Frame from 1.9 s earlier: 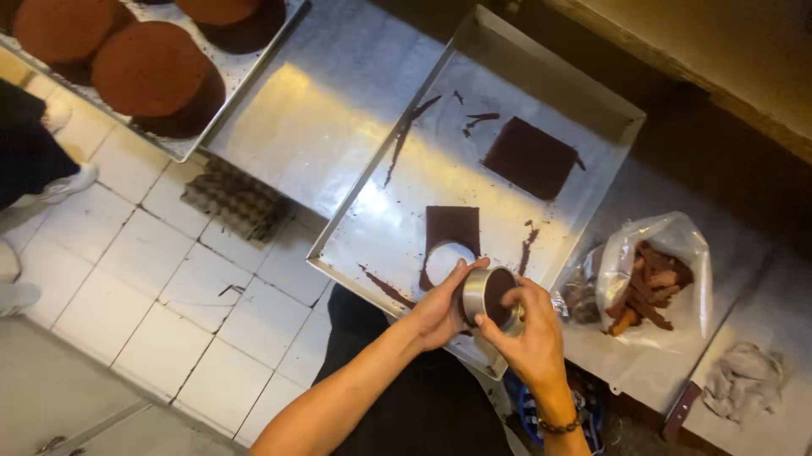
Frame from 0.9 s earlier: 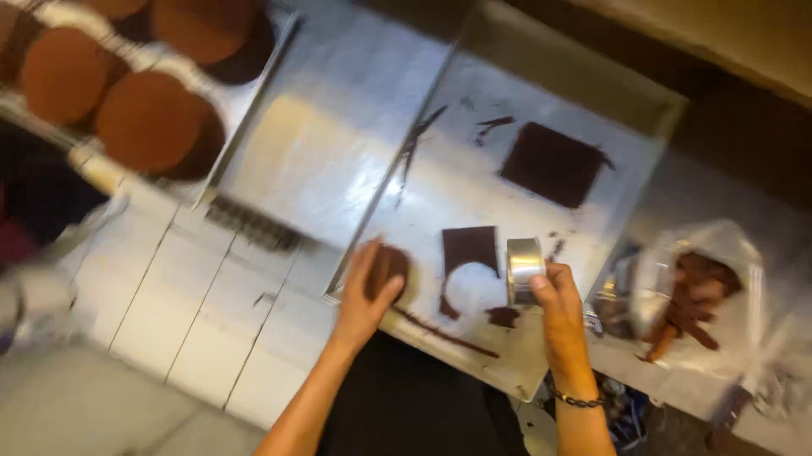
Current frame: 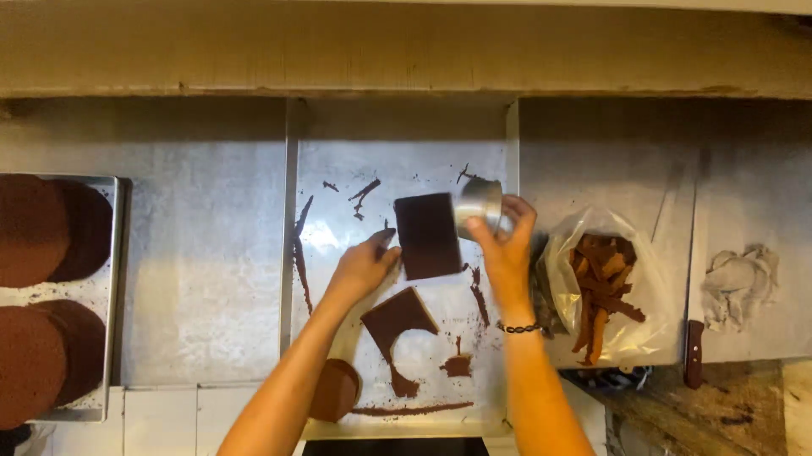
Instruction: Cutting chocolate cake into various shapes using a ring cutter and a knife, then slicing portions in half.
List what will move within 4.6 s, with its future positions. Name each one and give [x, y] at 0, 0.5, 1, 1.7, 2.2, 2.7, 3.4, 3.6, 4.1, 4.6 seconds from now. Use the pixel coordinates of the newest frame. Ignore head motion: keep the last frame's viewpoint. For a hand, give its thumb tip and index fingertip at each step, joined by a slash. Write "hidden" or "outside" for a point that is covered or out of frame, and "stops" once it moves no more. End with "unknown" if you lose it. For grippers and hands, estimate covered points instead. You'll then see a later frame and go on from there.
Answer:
metal ring cutter: [480, 206] [424, 254] [417, 222] [412, 221] [403, 222] [397, 219] [400, 221] [406, 217] [408, 204] [410, 191]
left hand: [398, 248]/[390, 235] [387, 272]/[388, 247] [387, 235]/[381, 211] [388, 248]/[375, 224] [412, 268]/[388, 234] [417, 268]/[393, 232] [420, 267]/[395, 234] [420, 264]/[394, 232] [375, 262]/[360, 239] [373, 248]/[364, 229]
right hand: [468, 219]/[504, 200] [411, 293]/[439, 227] [408, 257]/[441, 191] [402, 253]/[428, 178] [402, 247]/[391, 197] [392, 243]/[396, 194] [397, 241]/[395, 194] [400, 239]/[396, 192] [381, 205]/[380, 174] [395, 204]/[421, 154]

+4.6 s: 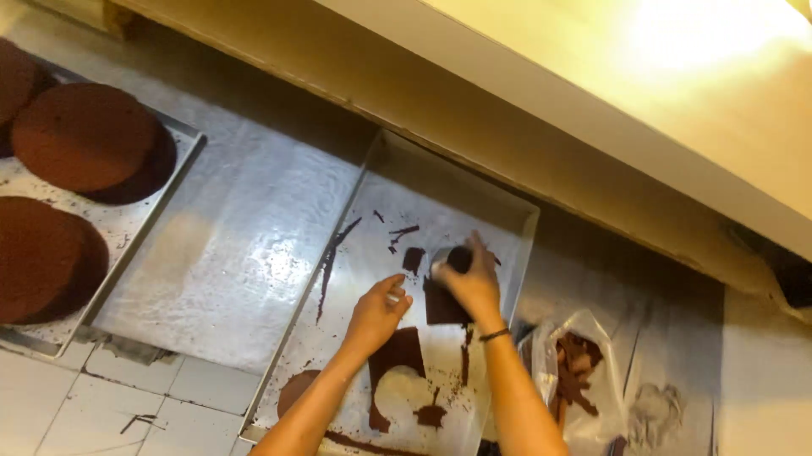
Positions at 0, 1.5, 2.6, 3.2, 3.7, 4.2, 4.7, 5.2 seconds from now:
metal ring cutter: [452, 262] [474, 392] [493, 395] [457, 345] [458, 341] [421, 358] [422, 354] hidden
chocolate cake slab: [445, 301] [445, 301] [435, 322] [418, 324] stops
left hand: [411, 302]/[402, 281] [383, 375]/[377, 321] [416, 341]/[430, 305] [387, 365]/[386, 327] [390, 371]/[384, 333] [379, 358]/[381, 324] [389, 361]/[396, 333] [371, 349]/[378, 319]
right hand: [437, 269]/[469, 235] [487, 381]/[481, 369] [521, 399]/[507, 379] [462, 343]/[482, 323] [459, 338]/[468, 316] [401, 395]/[456, 330] [411, 389]/[455, 334] [395, 328]/[408, 293]

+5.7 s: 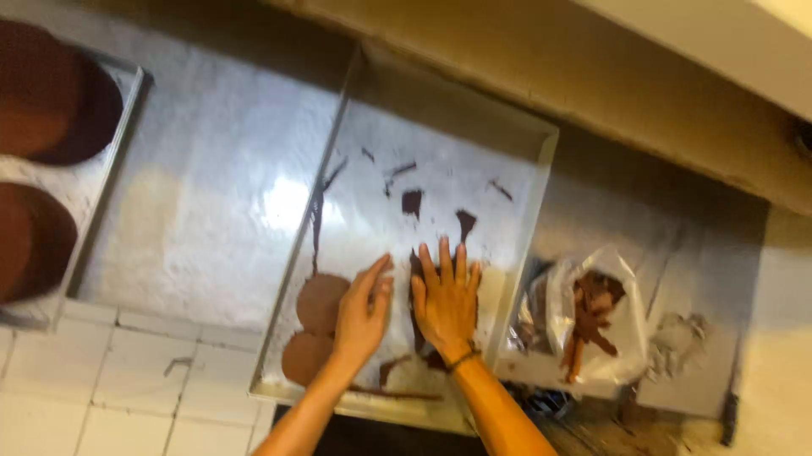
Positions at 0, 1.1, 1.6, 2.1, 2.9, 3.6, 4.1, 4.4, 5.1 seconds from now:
metal ring cutter: hidden [480, 304] [435, 319] [462, 296] [496, 310] [518, 372] [563, 378] [581, 366] [581, 366]
chocolate cake round with seam: hidden [469, 312] [442, 330] [383, 295] [372, 250] [368, 272] stops
chocolate cake slab: [439, 323] [439, 323] [439, 323] [439, 323] [439, 323] [439, 323] [449, 342] [441, 338] [423, 293]
left hand: [386, 288]/[389, 255] [450, 311]/[448, 278] [396, 297]/[432, 293] [360, 262]/[386, 253] [402, 270]/[385, 217] [407, 385]/[414, 321] [434, 370]/[442, 307] [389, 267]/[407, 222] [396, 290]/[439, 268]
right hand: [413, 278]/[418, 245] [507, 304]/[498, 282] [423, 348]/[432, 340] [487, 307]/[477, 302] [494, 323]/[499, 325] [503, 391]/[512, 387] [540, 383]/[543, 388] [544, 373]/[570, 380] [410, 315]/[449, 273]

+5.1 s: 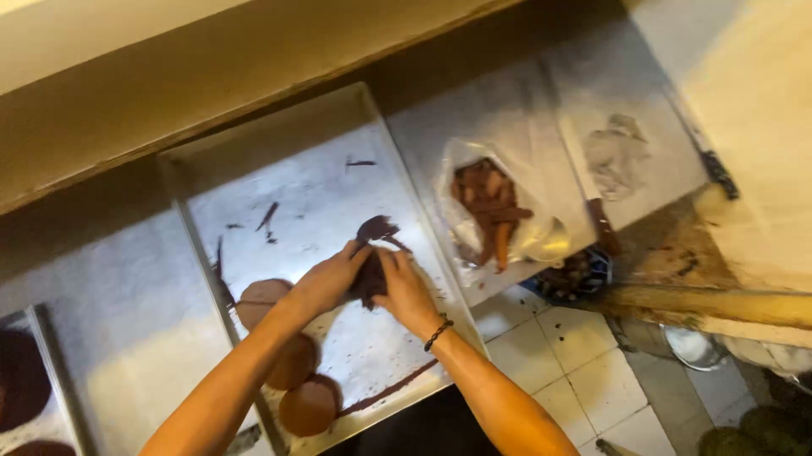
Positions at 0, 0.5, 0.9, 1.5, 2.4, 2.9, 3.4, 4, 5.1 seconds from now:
chocolate cake slab: [369, 281] [493, 229] hidden hidden hidden hidden hidden hidden hidden
chocolate cake slab: [370, 257] [493, 215] [483, 219] hidden hidden hidden hidden hidden hidden
left hand: [348, 296]/[371, 252] [461, 230]/[492, 189] [481, 198]/[500, 196] [405, 264]/[408, 253] [419, 278]/[393, 250] [432, 253]/[433, 251] [490, 236]/[485, 219] [321, 352]/[308, 354] [288, 389]/[261, 389]
right hand: [377, 306]/[380, 250] [499, 247]/[504, 187] [495, 229]/[495, 209] [489, 225]/[481, 211] [552, 211]/[560, 200] [538, 215]/[554, 196] [564, 224]/[579, 200] [588, 270]/[600, 249] unknown

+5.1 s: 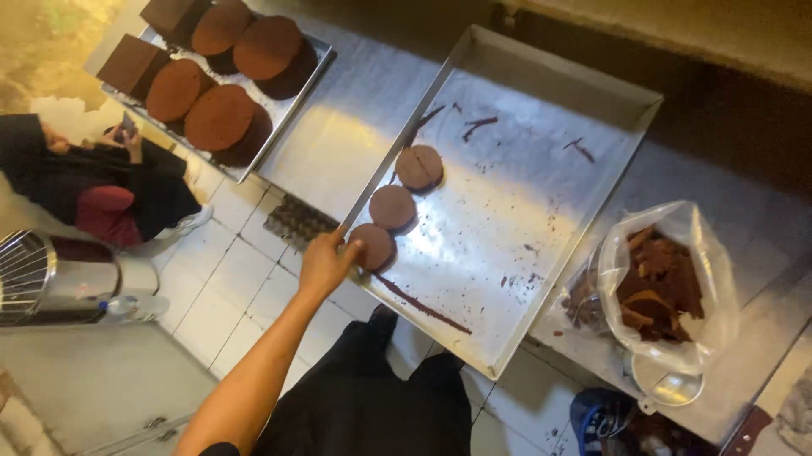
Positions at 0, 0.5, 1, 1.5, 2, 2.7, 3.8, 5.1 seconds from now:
black-handled knife: hidden hidden outside [423, 271] [439, 305] [458, 293] [472, 308] [475, 223]
small chocolate cake round: [392, 208] [392, 208] [378, 219] [398, 215] [403, 228] [413, 219] [421, 230] [416, 247]
left hand: [360, 246]/[349, 231] [377, 249]/[360, 228] [388, 241]/[382, 195] [365, 185]/[419, 189] [365, 202]/[411, 200] [377, 191]/[422, 183] [385, 207]/[426, 207] [397, 244]/[396, 225]

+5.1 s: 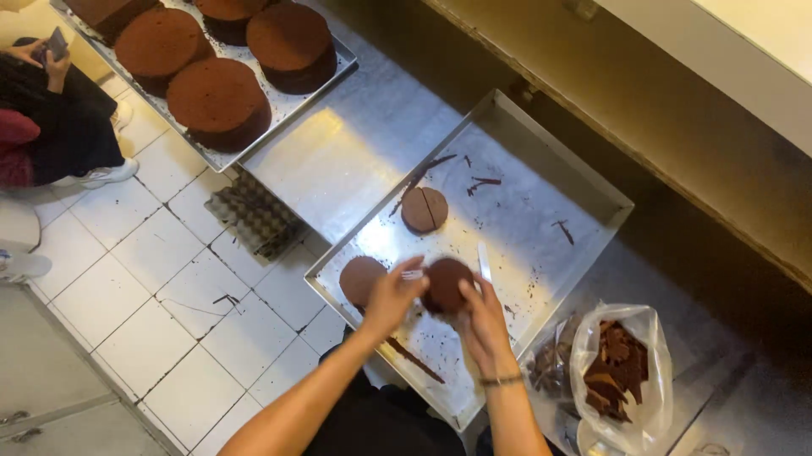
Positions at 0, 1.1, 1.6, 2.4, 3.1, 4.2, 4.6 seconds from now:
small chocolate cake round: [447, 286] [440, 287] [416, 289] [375, 275] stops
left hand: [432, 281]/[425, 258] [368, 255]/[369, 243] [344, 291]/[340, 257] [342, 293]/[340, 266] [347, 298]/[343, 266] [352, 304]/[343, 268] [355, 304]/[346, 264]
right hand: [458, 279]/[468, 266] [440, 287]/[458, 274] [417, 285]/[435, 270] [412, 277]/[413, 258] [409, 277]/[414, 255] [400, 285]/[407, 258] [406, 279]/[412, 254]

